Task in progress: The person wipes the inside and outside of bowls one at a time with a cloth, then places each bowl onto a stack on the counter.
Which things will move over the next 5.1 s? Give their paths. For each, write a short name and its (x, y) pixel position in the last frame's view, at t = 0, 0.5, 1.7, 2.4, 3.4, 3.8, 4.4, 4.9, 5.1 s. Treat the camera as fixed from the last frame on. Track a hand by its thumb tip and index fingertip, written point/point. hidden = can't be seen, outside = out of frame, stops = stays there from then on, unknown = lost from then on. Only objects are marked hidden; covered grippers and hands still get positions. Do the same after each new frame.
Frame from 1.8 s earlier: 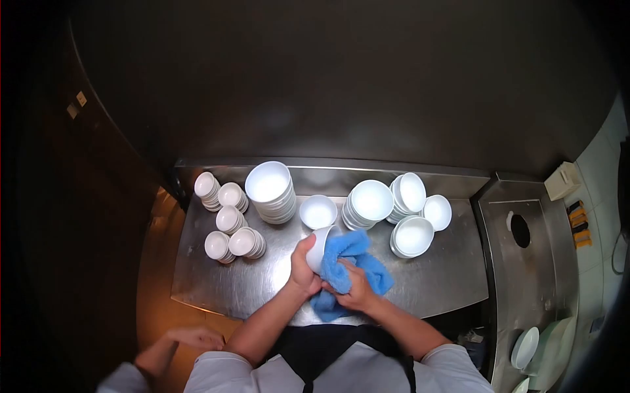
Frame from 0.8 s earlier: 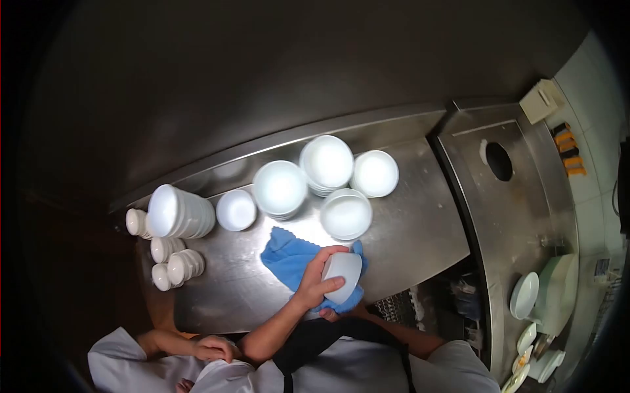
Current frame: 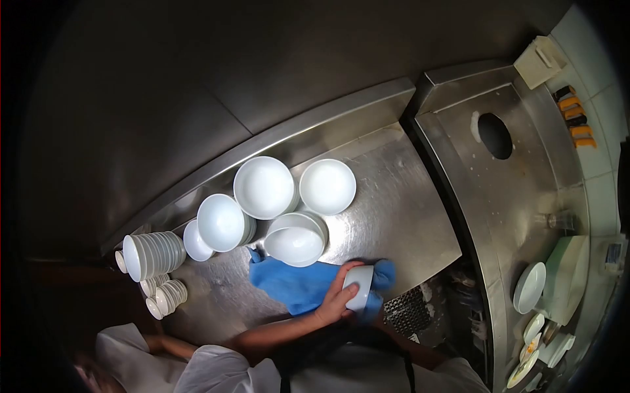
blue cloth: (303, 284) (298, 300) (324, 336) (311, 318) (284, 313) (270, 308) (248, 315) (244, 324) (243, 319)
white bowl: (358, 287) (350, 312) (206, 289) (196, 239) stops
white bowl: (220, 222) (220, 222) (220, 222) (220, 222) (216, 218) (206, 298) (240, 315) (220, 319) (218, 319)
left hand: (356, 285)/(363, 268) (342, 304)/(348, 294) (226, 322)/(221, 315) (210, 255)/(207, 247) (226, 249)/(230, 242) (204, 313)/(212, 299) (254, 331)/(257, 322) (214, 323)/(217, 295) (194, 307)/(216, 299)
right hand: (342, 312)/(350, 285) (386, 306)/(378, 301) (390, 333)/(364, 316) (379, 309)/(352, 296) (314, 297)/(289, 291) (275, 320)/(272, 303) (222, 314)/(228, 292) (225, 337)/(227, 321) (243, 333)/(233, 320)

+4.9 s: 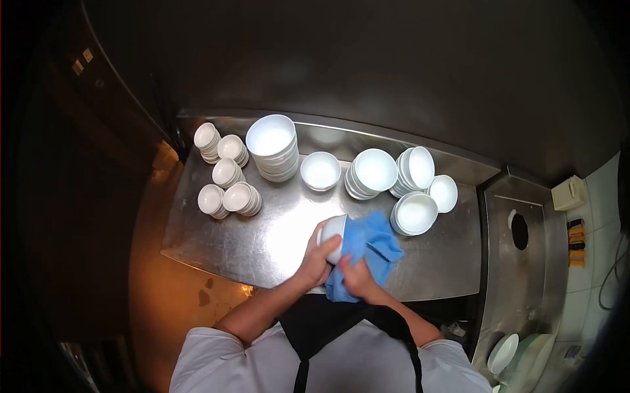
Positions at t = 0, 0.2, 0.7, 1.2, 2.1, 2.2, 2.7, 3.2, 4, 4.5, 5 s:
blue cloth: (368, 248) (361, 246) (373, 247) (367, 245) (363, 253) (361, 252) (357, 251) (363, 255) (365, 255) (373, 232) (365, 228)
white bowl: (333, 238) (328, 238) (338, 237) (330, 237) (345, 232) (338, 234) (342, 225) (322, 167) stops
white bowl: (375, 169) (375, 169) (375, 169) (375, 169) (375, 169) (375, 169) (375, 169) (375, 169) (376, 167) (362, 242) (345, 231)
left hand: (337, 236)/(338, 218) (311, 215)/(342, 219) (344, 235)/(338, 216) (324, 221)/(333, 211) (319, 218)/(338, 215) (314, 224)/(328, 219) (344, 252)/(348, 241) (326, 190)/(327, 192) (379, 186)/(372, 188) (361, 251)/(367, 245) (358, 254)/(356, 253)
right hand: (339, 253)/(335, 244) (346, 261)/(346, 244) (320, 269)/(325, 243) (331, 252)/(334, 244) (373, 214)/(367, 216) (375, 214)/(372, 214) (372, 207)/(350, 211) (394, 229)/(367, 226) (394, 240)/(376, 233) (357, 243)/(373, 223) (358, 228)/(361, 215)

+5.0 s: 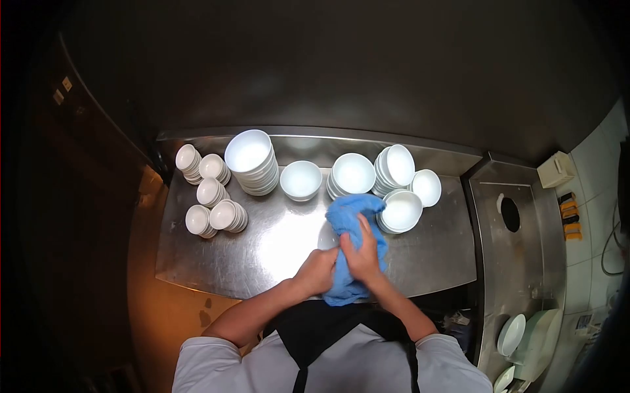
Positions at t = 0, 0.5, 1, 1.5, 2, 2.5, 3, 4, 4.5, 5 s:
blue cloth: (349, 231) (353, 257) (368, 236) (358, 247) (351, 253) (352, 230) (355, 254) (359, 257) (362, 254) (365, 244)
white bowl: (331, 236) (341, 231) (323, 236) (323, 241) (333, 241) (333, 243) (306, 175) stops
white bowl: (353, 173) (353, 173) (353, 173) (353, 173) (353, 173) (353, 173) (353, 173) (350, 168) (359, 165) (361, 233)
left hand: (346, 258)/(344, 257) (350, 252)/(333, 212) (305, 212)/(336, 215) (323, 236)/(325, 220) (313, 221)/(329, 224) (331, 257)/(334, 254) (317, 200)/(319, 196) (357, 184)/(350, 189) (355, 171)/(356, 175) (359, 255)/(361, 246)
right hand: (343, 232)/(345, 218) (368, 221)/(356, 219) (367, 231)/(364, 217) (330, 268)/(318, 251) (354, 224)/(354, 222) (340, 236)/(341, 226) (376, 224)/(353, 226) (386, 242)/(364, 238) (383, 244)/(374, 234) (384, 206)/(355, 207)

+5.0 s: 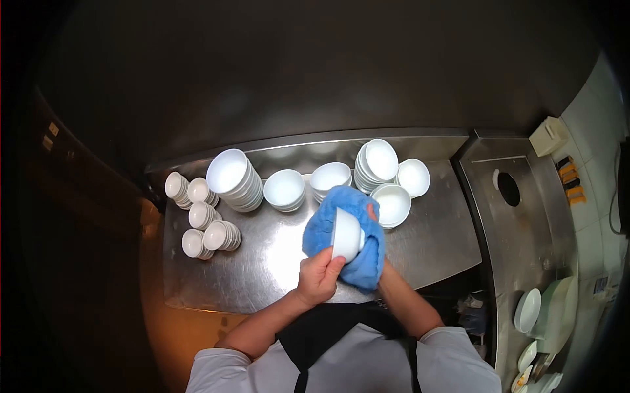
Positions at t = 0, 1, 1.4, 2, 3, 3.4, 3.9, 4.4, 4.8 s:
blue cloth: (354, 246) (326, 252) (340, 251) (329, 253) (347, 255) (326, 239) (328, 264) (346, 260) (339, 260)
white bowl: (346, 235) (303, 244) (286, 247) (298, 241) (319, 240) (309, 224) (296, 203) (283, 182) (281, 184)
left hand: (345, 258)/(347, 249) (287, 223)/(308, 215) (264, 219)/(298, 223) (293, 231)/(298, 216) (294, 246)/(310, 229) (306, 257)/(308, 246) (311, 233)/(310, 219) (297, 201)/(297, 194) (339, 194)/(334, 180)
right hand: (367, 204)/(339, 210) (307, 275)/(305, 247) (342, 258)/(339, 238) (303, 271)/(296, 255) (349, 212)/(343, 211) (302, 264)/(312, 241) (335, 226)/(320, 235) (367, 228)/(351, 231) (358, 233)/(343, 233)

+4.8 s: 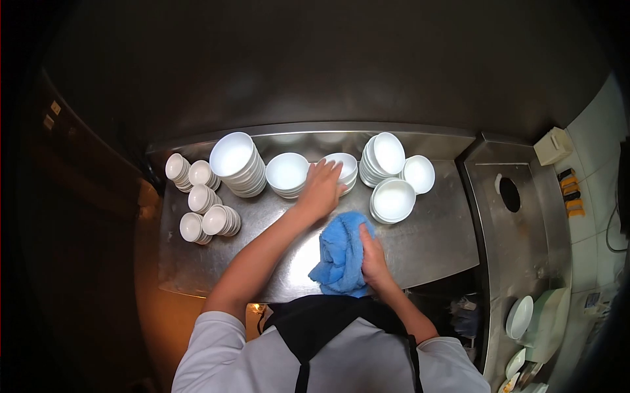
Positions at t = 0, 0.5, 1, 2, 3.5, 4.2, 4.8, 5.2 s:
blue cloth: (341, 253) (352, 216) (344, 219) (331, 227) (340, 228) (342, 244) (341, 247) (326, 228)
white bowl: (340, 168) (337, 194) (314, 214) (299, 228) (304, 223) (312, 223) (323, 224) (313, 199)
left hand: (344, 185)/(341, 170) (338, 217)/(341, 215) (328, 241)/(332, 234) (291, 201)/(321, 204) (285, 195)/(316, 199) (310, 212)/(314, 205) (306, 212)/(318, 207) (316, 231)/(319, 221)
right hand: (362, 225)/(347, 225) (347, 221)/(353, 207) (333, 218)/(340, 198) (317, 250)/(317, 224) (347, 251)/(357, 235) (306, 266)/(308, 226) (345, 216)/(344, 212) (305, 243)/(324, 211)

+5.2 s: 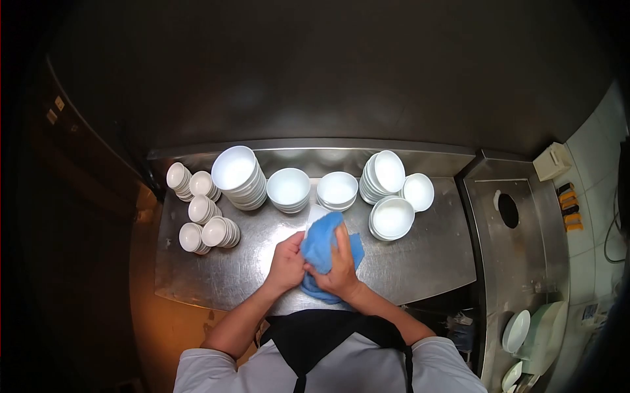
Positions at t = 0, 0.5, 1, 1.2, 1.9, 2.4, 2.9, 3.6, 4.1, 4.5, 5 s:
blue cloth: (326, 246) (336, 267) (346, 264) (346, 266) (352, 251) (343, 243) (339, 265) (325, 250) (328, 259) (330, 264) (327, 248)
white bowl: (313, 216) (301, 182) (288, 183) stops
white bowl: (338, 188) (338, 188) (338, 188) (338, 188) (341, 231) (333, 250) (325, 234) (308, 251) (311, 239) (313, 245) (322, 222)
left hand: (315, 248)/(319, 237) (308, 215)/(317, 204) (296, 206)/(298, 203) (334, 201)/(331, 186) (342, 259)/(345, 254) (332, 271)/(338, 265) (329, 239)/(321, 214) (305, 228)/(328, 232) (300, 227)/(312, 223) (301, 224)/(319, 225) (319, 238)/(323, 229)
right hand: (304, 259)/(325, 229) (347, 227)/(335, 231) (363, 232)/(350, 232) (362, 235)/(348, 236) (347, 242)/(356, 225) (342, 229)/(346, 209) (338, 239)/(332, 228) (317, 285)/(321, 249) (312, 270)/(305, 257) (325, 255)/(325, 241) (322, 260)/(331, 228)

